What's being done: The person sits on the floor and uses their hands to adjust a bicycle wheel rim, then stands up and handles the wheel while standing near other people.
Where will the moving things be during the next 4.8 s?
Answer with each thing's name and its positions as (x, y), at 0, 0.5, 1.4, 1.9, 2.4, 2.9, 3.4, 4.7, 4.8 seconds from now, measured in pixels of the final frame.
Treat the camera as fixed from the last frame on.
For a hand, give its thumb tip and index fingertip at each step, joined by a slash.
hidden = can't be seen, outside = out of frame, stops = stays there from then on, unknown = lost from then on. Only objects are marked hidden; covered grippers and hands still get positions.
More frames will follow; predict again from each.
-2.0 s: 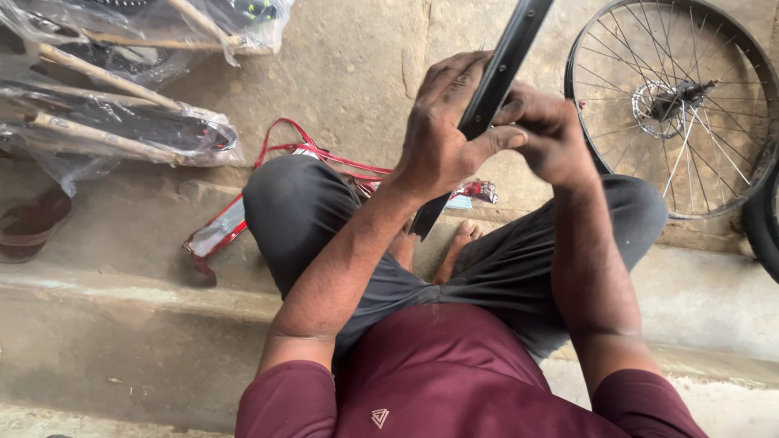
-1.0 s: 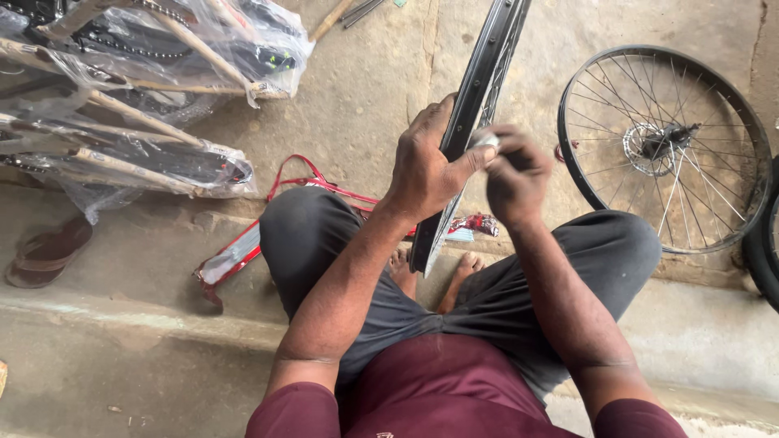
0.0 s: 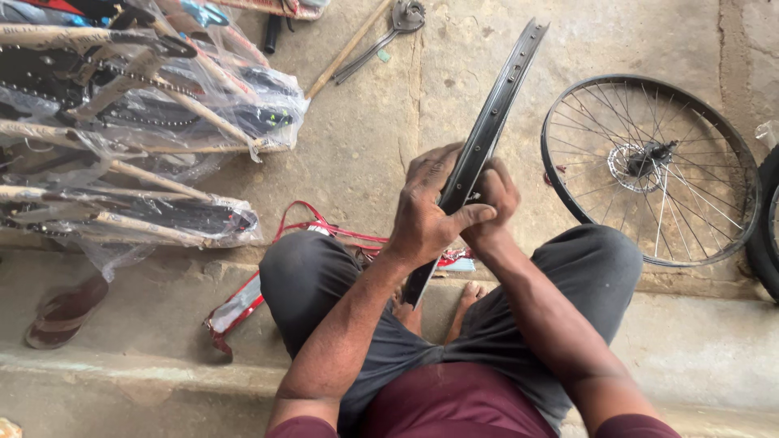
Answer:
black spoked bicycle wheel: (475, 161) (472, 174) (471, 180) (456, 174) (457, 180) (456, 180) (461, 189) (444, 183) (438, 184)
small round metal spoke wrench: hidden hidden hidden (470, 176) hidden hidden hidden (456, 192) (466, 164)
left hand: (495, 218)/(467, 148) (499, 219)/(472, 146) (504, 219)/(473, 151) (488, 194)/(459, 139) (490, 209)/(453, 136) (494, 212)/(455, 136) (501, 216)/(460, 144) (472, 201)/(451, 157) (467, 195)/(451, 158)
right hand: (450, 177)/(466, 176) (475, 196)/(474, 179) (464, 185)/(476, 178) (473, 183)/(471, 172) (472, 165)/(462, 160) (462, 181)/(469, 185) (456, 189)/(466, 172) (455, 199)/(454, 184) (463, 181)/(465, 171)

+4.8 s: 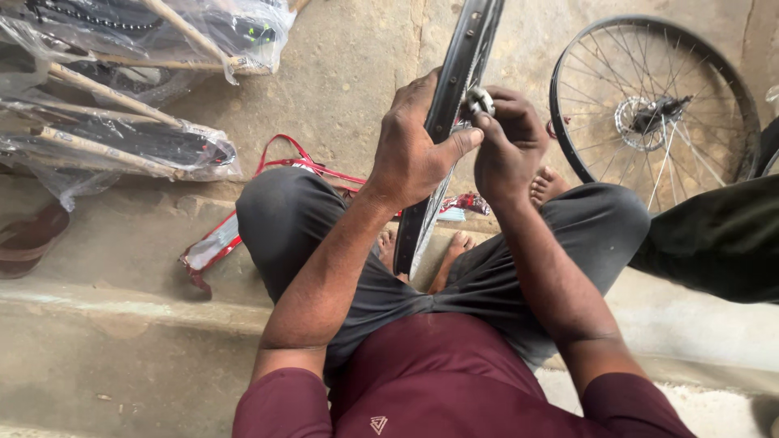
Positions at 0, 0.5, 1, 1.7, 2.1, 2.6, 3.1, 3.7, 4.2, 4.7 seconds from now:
black spoked bicycle wheel: (448, 122) (435, 120) (399, 124) (391, 141) (390, 147) (384, 144) (393, 147) (380, 151) stops
small round metal spoke wrench: (478, 102) hidden hidden (413, 152) (411, 151) (407, 149) hidden hidden (408, 145) (423, 123)
left hand: (479, 137)/(466, 92) (451, 154)/(425, 77) (449, 131)/(384, 72) (415, 168)/(364, 105) (435, 161)/(369, 93) (433, 164)/(361, 93) (435, 168)/(363, 102) (427, 166)/(351, 100) (426, 163)/(371, 101) (425, 163)/(372, 104)
right hand: (473, 121)/(477, 110) (446, 125)/(443, 102) (399, 121)/(400, 93) (392, 151)/(400, 129) (400, 149)/(387, 134) (391, 141)/(406, 141) (384, 150)/(393, 136) (379, 152)/(371, 126) (389, 132)/(399, 128) (417, 130)/(417, 122)

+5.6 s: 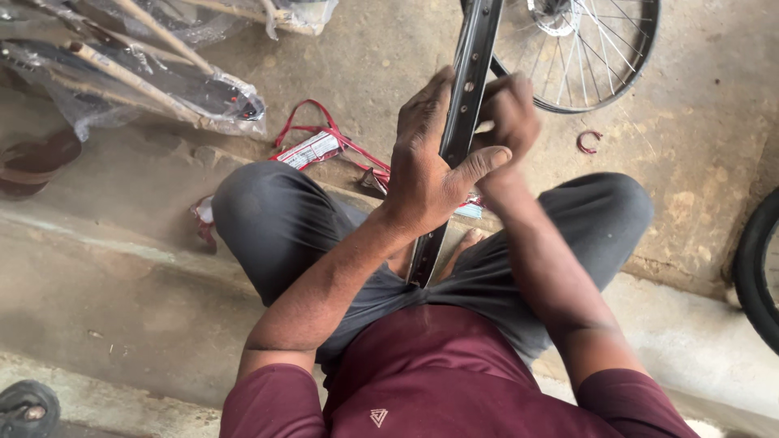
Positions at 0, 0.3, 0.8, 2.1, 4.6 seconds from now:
black spoked bicycle wheel: (458, 134) (451, 135) (453, 132) (454, 130) (292, 4)
left hand: (504, 160)/(446, 75) (493, 153)/(444, 73) (496, 154)/(452, 78) (495, 156)/(444, 78) outside
right hand: (461, 105)/(478, 105) (464, 137)/(474, 127) (468, 138)/(451, 119) (460, 116)/(475, 114) (483, 131)/(488, 135)

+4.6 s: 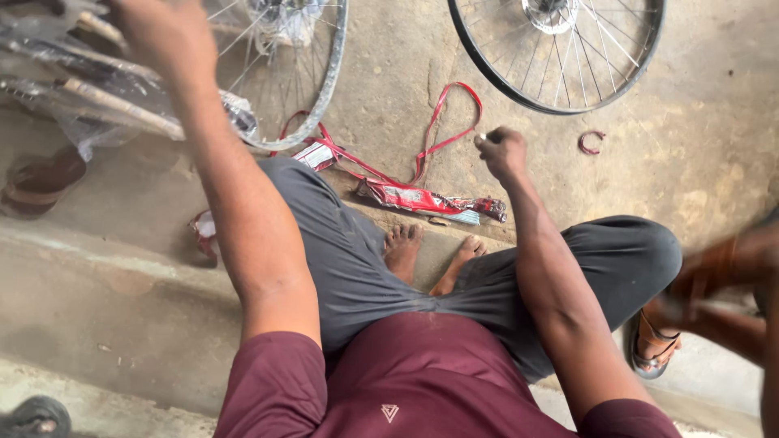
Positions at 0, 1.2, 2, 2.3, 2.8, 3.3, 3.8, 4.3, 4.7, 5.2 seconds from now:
black spoked bicycle wheel: (270, 24) outside stops
black bicycle wheel with brake disc: (555, 15) (590, 20) (512, 21) (525, 2) (513, 11) (475, 33) (488, 27) (478, 20) (484, 13) outside
left hand: outside (487, 5)/outside (551, 24)/outside (543, 23)/outside (540, 22)/outside (520, 3)/outside (528, 6)/outside (519, 10)/outside (521, 7)/outside (521, 25)/outside
right hand: (478, 137)/(483, 141) (570, 52)/(602, 56) (432, 173)/(437, 170) (491, 122)/(490, 113) (428, 162)/(432, 156) (438, 181)/(447, 168) (420, 181)/(428, 174) (447, 188)/(459, 166) (433, 177)/(440, 176) (609, 114)/(604, 100)

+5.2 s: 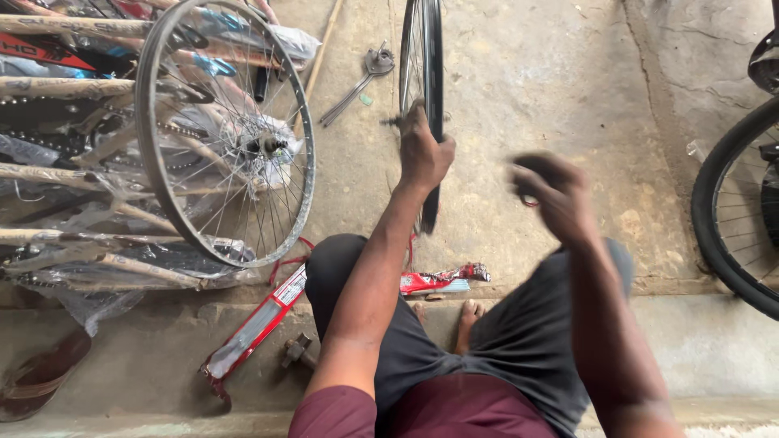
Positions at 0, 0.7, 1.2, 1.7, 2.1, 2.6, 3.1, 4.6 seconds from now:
black bicycle wheel with brake disc: (422, 117) (438, 155) (454, 98) (458, 62) (502, 69) outside hidden hidden
left hand: (443, 135)/(420, 98) (458, 227)/(432, 194) (464, 100)/(450, 81) (459, 108)/(441, 81) (492, 115)/(486, 97) outside unknown
right hand: (521, 171)/(515, 164) (537, 393)/(539, 402) (516, 378)/(520, 388) (525, 379)/(532, 391) (556, 407)/(545, 413) outside outside unknown

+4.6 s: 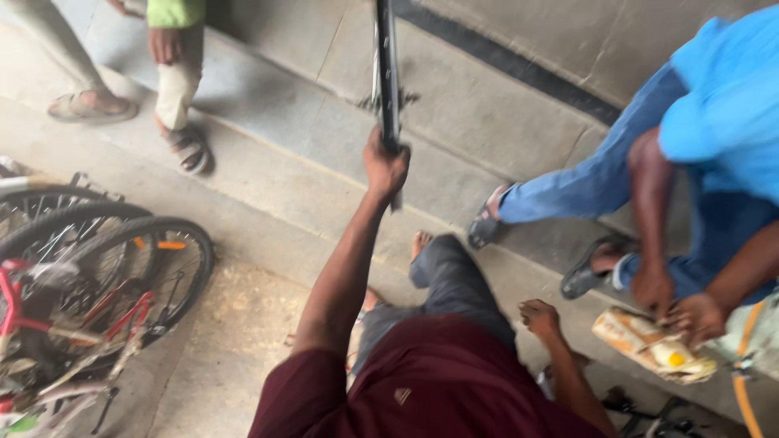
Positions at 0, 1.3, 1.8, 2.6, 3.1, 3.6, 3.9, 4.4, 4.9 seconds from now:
black bicycle wheel with brake disc: (387, 97) (393, 48) (435, 32) (424, 48) (426, 55) (422, 46) (417, 44) (425, 40) (423, 24)
left hand: (402, 149)/(391, 133) (370, 134)/(383, 148) (349, 155)/(383, 153) (365, 146)/(379, 140) (372, 154)/(379, 152) (377, 132)/(381, 142) (389, 111)/(378, 123) (400, 136)/(381, 142) (391, 134)/(377, 142)
right hand: (511, 298)/(511, 300) (414, 85)/(424, 74) outside outside outside outside outside outside outside

